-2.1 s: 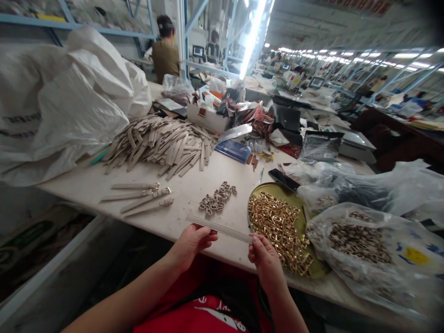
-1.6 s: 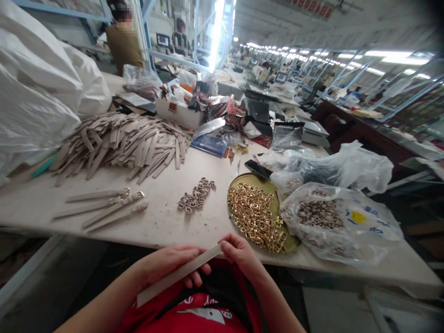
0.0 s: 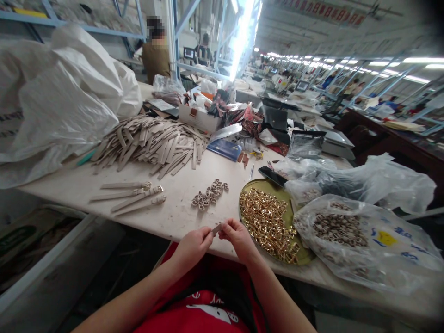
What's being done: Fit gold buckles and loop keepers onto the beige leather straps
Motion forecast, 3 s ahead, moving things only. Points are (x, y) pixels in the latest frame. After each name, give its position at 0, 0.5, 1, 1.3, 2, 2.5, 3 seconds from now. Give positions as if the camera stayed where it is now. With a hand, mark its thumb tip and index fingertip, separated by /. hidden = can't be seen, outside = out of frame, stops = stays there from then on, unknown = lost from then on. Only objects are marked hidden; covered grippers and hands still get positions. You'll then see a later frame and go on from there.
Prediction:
beige leather strap: (212, 232) (221, 238) (212, 233) (222, 228) (224, 246) stops
gold buckle: hidden hidden hidden (239, 224) (236, 242) (228, 250) (227, 255)
beige loop keeper: (221, 226) (223, 237) hidden hidden hidden hidden hidden
left hand: (214, 232)/(215, 240) (222, 238)/(222, 230) (220, 228)/(218, 235) (237, 227)/(234, 229) (225, 249)/(224, 257) (226, 251)/(225, 255) (226, 250)/(222, 261)
right hand: (222, 224)/(222, 229) (223, 240)/(222, 238) (256, 207)/(255, 212) (241, 227)/(239, 230) (240, 241)/(236, 236) (228, 248)/(228, 249) (230, 247)/(228, 252)

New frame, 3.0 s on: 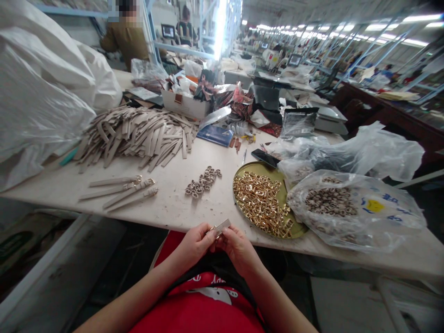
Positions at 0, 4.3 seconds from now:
beige leather strap: (214, 230) (236, 228)
gold buckle: (219, 237) (301, 203)
left hand: (217, 232)/(215, 243) (247, 231)/(237, 236)
right hand: (221, 229)/(219, 234) (305, 199)/(297, 199)

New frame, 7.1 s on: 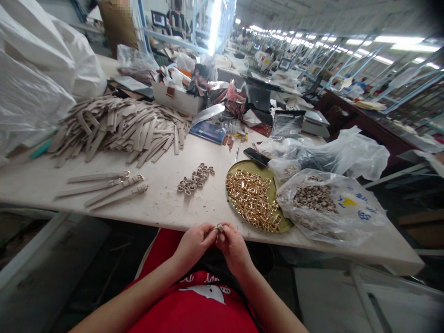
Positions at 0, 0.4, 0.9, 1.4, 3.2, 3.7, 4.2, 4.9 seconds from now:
beige leather strap: (217, 232) (217, 233) (219, 231) (208, 254) hidden hidden (165, 288) (175, 305)
gold buckle: (221, 228) (220, 229) (222, 226) (221, 224) hidden hidden hidden (183, 297)
left hand: (219, 231)/(218, 240) (217, 232)/(219, 237) (223, 231)/(224, 234) (223, 226)/(225, 225) unknown
right hand: (223, 227)/(221, 228) (221, 228)/(221, 230) (229, 226)/(218, 221) (226, 223)/(218, 217) unknown

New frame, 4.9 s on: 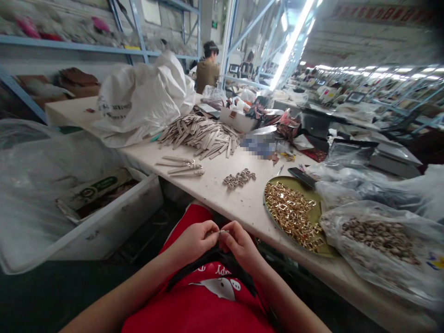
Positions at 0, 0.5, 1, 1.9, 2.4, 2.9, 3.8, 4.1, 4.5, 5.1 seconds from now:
beige leather strap: (218, 234) (224, 250) (240, 250) (266, 209) (238, 209) (217, 214) (234, 214) (238, 220) (238, 228) (236, 230)
gold buckle: (223, 232) (232, 250) (246, 252) (269, 208) (251, 204) (233, 199) (239, 214) (246, 219) (242, 227) (240, 229)
left hand: (219, 235)/(220, 240) (232, 260)/(235, 255) (244, 260)/(243, 263) (274, 205)/(267, 214) (255, 200)/(250, 211) (234, 203)/(238, 202) (240, 215)/(236, 213) (243, 219)/(238, 223) (240, 228)/(243, 228) (238, 228)/(241, 227)
right hand: (223, 233)/(223, 236) (234, 253)/(237, 266) (249, 249)/(249, 265) (272, 205)/(271, 216) (268, 197)/(267, 209) (237, 196)/(240, 201) (238, 213)/(239, 213) (243, 220)/(248, 225) (242, 226)/(243, 228) (241, 230)/(240, 230)

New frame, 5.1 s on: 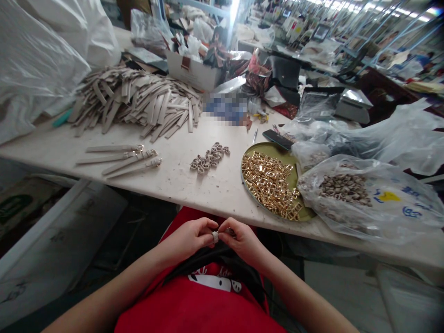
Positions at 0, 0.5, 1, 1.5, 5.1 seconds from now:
beige leather strap: (214, 238) (212, 240) (218, 247) (212, 240) hidden
gold buckle: (219, 235) (218, 239) (222, 243) (217, 239) hidden
left hand: (216, 238)/(220, 230) (216, 241)/(210, 252) (217, 247)/(214, 258) (213, 245)/(209, 253) (145, 158)/(151, 166)
right hand: (220, 235)/(219, 235) (217, 239)/(218, 241) (225, 246)/(220, 245) (221, 244)/(217, 242) (207, 191)/(204, 191)

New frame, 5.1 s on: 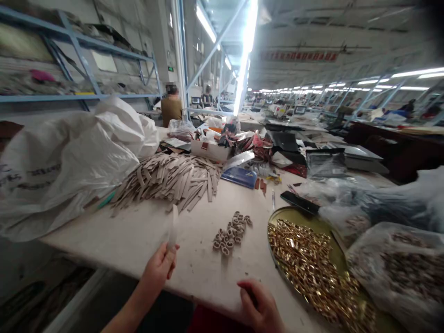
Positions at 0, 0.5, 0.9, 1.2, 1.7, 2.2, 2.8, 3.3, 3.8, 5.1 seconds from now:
beige leather strap: (173, 231) outside outside (204, 264) (218, 317) (208, 325) outside outside (249, 295) outside
beige loop keeper: hidden hidden hidden hidden hidden (228, 257) (255, 304) (270, 332) hidden hidden
left hand: (178, 248)/(180, 253) outside (248, 325)/(251, 309) (202, 259)/(200, 246) (229, 291)/(235, 294) (218, 297)/(224, 290) outside outside/(263, 328) (253, 298)/(252, 312) outside
right hand: (243, 292)/(239, 289) (264, 298)/(252, 293) (258, 265)/(251, 260) (230, 293)/(225, 298) (234, 261)/(235, 271) (230, 259)/(231, 260) (258, 309)/(255, 302) outside/(266, 328) (301, 249)/(295, 244) outside

